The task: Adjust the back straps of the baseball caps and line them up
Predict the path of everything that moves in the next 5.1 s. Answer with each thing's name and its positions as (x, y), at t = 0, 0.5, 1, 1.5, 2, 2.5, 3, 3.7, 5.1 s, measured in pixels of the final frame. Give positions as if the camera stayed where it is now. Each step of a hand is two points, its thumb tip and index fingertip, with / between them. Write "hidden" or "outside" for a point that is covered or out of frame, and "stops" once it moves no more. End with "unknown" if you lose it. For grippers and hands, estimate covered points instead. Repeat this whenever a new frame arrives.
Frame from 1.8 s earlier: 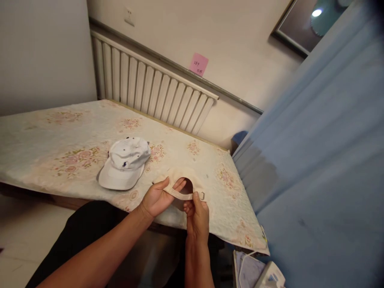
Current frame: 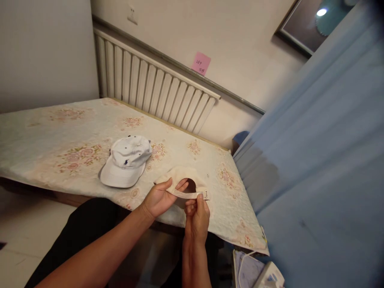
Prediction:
beige baseball cap: (185, 179) (185, 181) (185, 181) (184, 182) (184, 182) (186, 182) (188, 187) stops
left hand: (173, 179)/(178, 176) (176, 182)/(181, 180) (171, 176)/(180, 174) (165, 175)/(173, 167) (158, 173)/(170, 167) (163, 175)/(175, 169) (184, 183)/(193, 178) (173, 177)/(179, 170) (153, 175)/(180, 168)
right hand: (200, 193)/(194, 199) (203, 191)/(202, 186) (204, 192)/(205, 184) (204, 195)/(205, 188) (217, 197)/(211, 189) (221, 199)/(212, 191) (199, 192)/(198, 186) (211, 195)/(211, 183) (210, 193)/(205, 182)

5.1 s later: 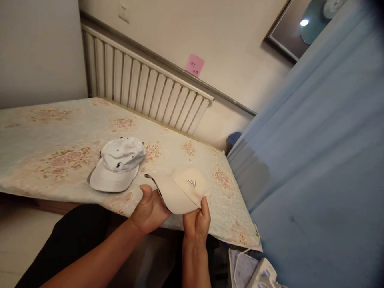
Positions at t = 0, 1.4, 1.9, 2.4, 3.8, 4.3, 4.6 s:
beige baseball cap: (183, 189) (181, 202) (177, 187) (172, 187) (181, 193) stops
left hand: (147, 178)/(175, 171) (170, 189)/(182, 195) (174, 185)/(178, 181) (174, 186)/(177, 184) (169, 182)/(176, 177) (175, 189)/(180, 180) (172, 188)/(176, 179)
right hand: (205, 194)/(200, 183) (203, 199)/(191, 194) (176, 210)/(185, 193) (184, 207)/(190, 197) (189, 200)/(187, 190) (191, 200)/(195, 188) (189, 200)/(195, 189)

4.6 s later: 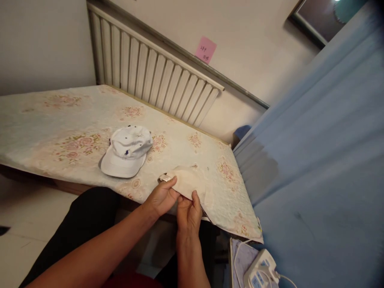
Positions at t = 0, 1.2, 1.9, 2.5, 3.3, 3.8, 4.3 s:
beige baseball cap: (187, 183) (190, 182) (189, 177) (195, 174) (201, 160) (199, 164) (198, 171)
left hand: (179, 177)/(183, 169) (170, 172)/(170, 174) (172, 171)/(176, 172) (172, 168)/(179, 165) (185, 159)/(190, 157) (186, 164)/(188, 160) (183, 171)/(187, 166)
right hand: (195, 189)/(201, 180) (203, 191)/(204, 180) (196, 187)/(196, 181) (207, 189)/(208, 181) (214, 175)/(216, 169) (213, 179)/(213, 174) (213, 186)/(212, 180)

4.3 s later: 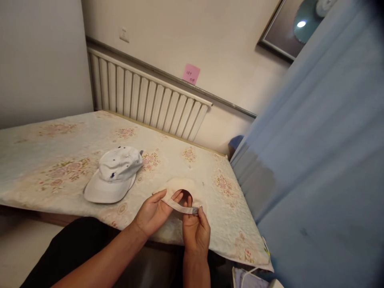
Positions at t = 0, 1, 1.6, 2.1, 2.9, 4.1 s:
right hand: (200, 206)/(199, 199) (195, 210)/(193, 203) (195, 209)/(193, 202) (195, 209)/(194, 203) (195, 209)/(194, 203) (189, 210)/(190, 200)

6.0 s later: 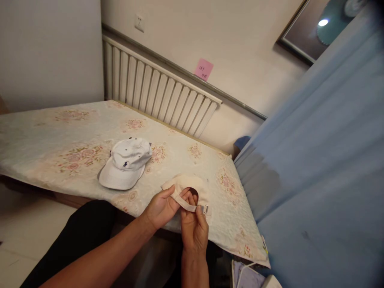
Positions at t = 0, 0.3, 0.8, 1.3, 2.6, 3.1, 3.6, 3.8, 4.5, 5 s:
beige baseball cap: (189, 187) (189, 187) (189, 188) (190, 188) (184, 193) (184, 192) (185, 195) (185, 191) (186, 196) (187, 199)
left hand: (176, 187)/(184, 183) (174, 184)/(181, 181) (176, 187)/(184, 184) (171, 182)/(178, 176) (179, 189)/(186, 184) (175, 187)/(178, 176) (175, 189)/(179, 177) (165, 181)/(171, 172) (159, 179)/(173, 176) (169, 186)/(179, 184)
right hand: (199, 203)/(196, 196) (200, 202)/(195, 198) (193, 206)/(188, 191) (201, 202)/(191, 192) (200, 201)/(200, 190) (205, 204)/(208, 193) (199, 202)/(199, 190) (204, 203)/(206, 191) (205, 203)/(203, 194) (206, 205)/(197, 197)

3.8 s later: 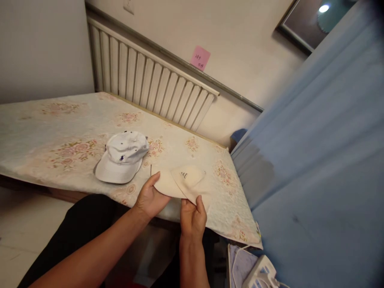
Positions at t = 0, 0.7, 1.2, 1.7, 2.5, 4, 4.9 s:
beige baseball cap: (183, 182) (184, 188) (184, 190) (182, 196) (180, 199) (175, 192) (172, 175)
left hand: (163, 173)/(168, 164) (157, 171)/(170, 168) (166, 178)/(177, 176) (171, 182)/(182, 186) (172, 181)/(185, 187) (168, 176)/(176, 179) (166, 166)/(172, 167)
right hand: (201, 193)/(203, 182) (202, 193)/(200, 185) (204, 196)/(195, 188) (200, 196)/(190, 191) (197, 198)/(186, 194) (189, 192)/(185, 187) (184, 182)/(186, 177)

